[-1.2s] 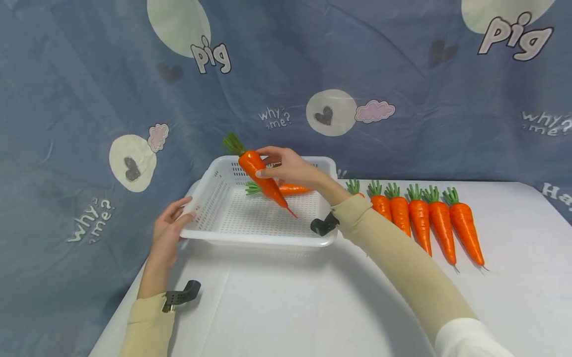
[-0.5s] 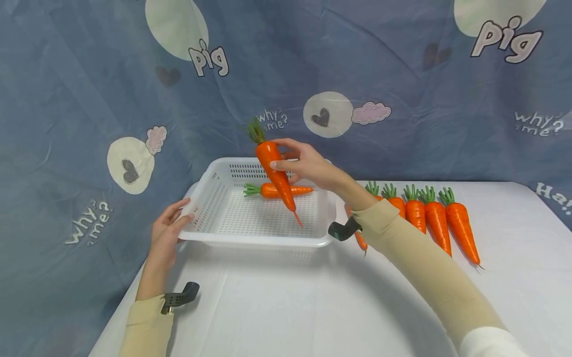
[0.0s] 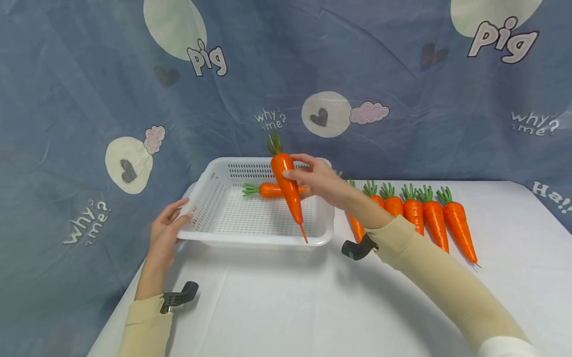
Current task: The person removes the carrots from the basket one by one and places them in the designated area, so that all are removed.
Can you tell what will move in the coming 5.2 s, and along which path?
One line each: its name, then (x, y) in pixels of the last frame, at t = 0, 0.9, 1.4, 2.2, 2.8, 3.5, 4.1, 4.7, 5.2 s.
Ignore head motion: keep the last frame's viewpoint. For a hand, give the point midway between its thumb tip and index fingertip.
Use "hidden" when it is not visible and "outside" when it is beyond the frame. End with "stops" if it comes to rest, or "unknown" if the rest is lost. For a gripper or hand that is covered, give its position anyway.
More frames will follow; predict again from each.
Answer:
large orange carrot with dark leaves and a long red root tip: (289, 186) (306, 210) (328, 210) (370, 215) (402, 216) (447, 216) (478, 213) (490, 222) (491, 227)
right hand: (278, 166) (297, 188) (321, 187) (360, 191) (391, 195) (434, 195) (462, 194) (474, 204) (474, 213)

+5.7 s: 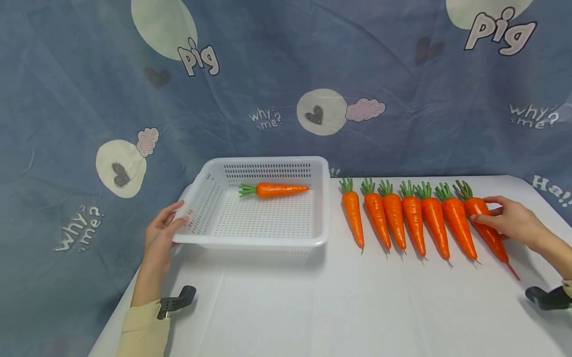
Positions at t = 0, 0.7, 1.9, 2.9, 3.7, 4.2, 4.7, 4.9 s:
large orange carrot with dark leaves and a long red root tip: (485, 226) (481, 224) (457, 217) stops
right hand: (468, 211) (467, 210) (439, 196) (373, 211) (341, 210) (323, 207) (304, 193) (295, 189)

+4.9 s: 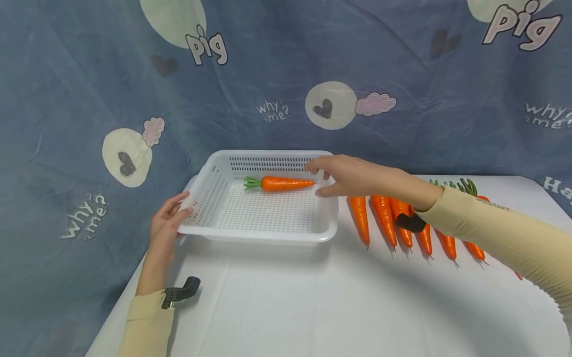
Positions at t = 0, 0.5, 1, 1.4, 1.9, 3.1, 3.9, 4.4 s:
orange carrot with bright green leaves: (283, 183) (283, 183) (283, 183) (283, 183) (283, 183) (271, 198) (261, 192) (260, 180)
right hand: (302, 184) (282, 173) (260, 164) (253, 167) (253, 176) (252, 194) (243, 183) (245, 168)

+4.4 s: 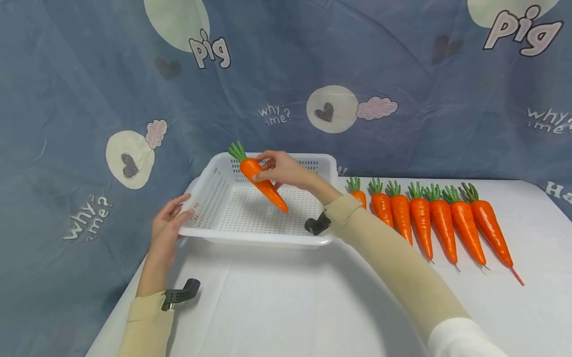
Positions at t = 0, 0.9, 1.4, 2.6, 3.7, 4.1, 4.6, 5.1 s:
orange carrot with bright green leaves: (262, 182) (273, 170) (283, 181) (326, 208) (382, 221) (400, 227) (425, 234) (448, 237)
right hand: (246, 171) (263, 153) (271, 163) (309, 188) (366, 199) (385, 205) (407, 212) (430, 214)

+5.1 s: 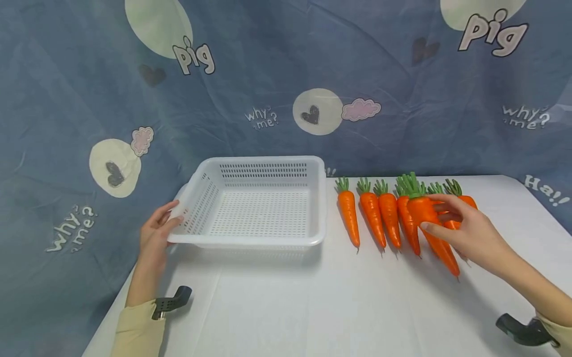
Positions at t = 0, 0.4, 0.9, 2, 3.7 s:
orange carrot with bright green leaves: (433, 232) (457, 231) (486, 232) (510, 226) hidden
right hand: (416, 210) (437, 209) (465, 210) (495, 211) unknown

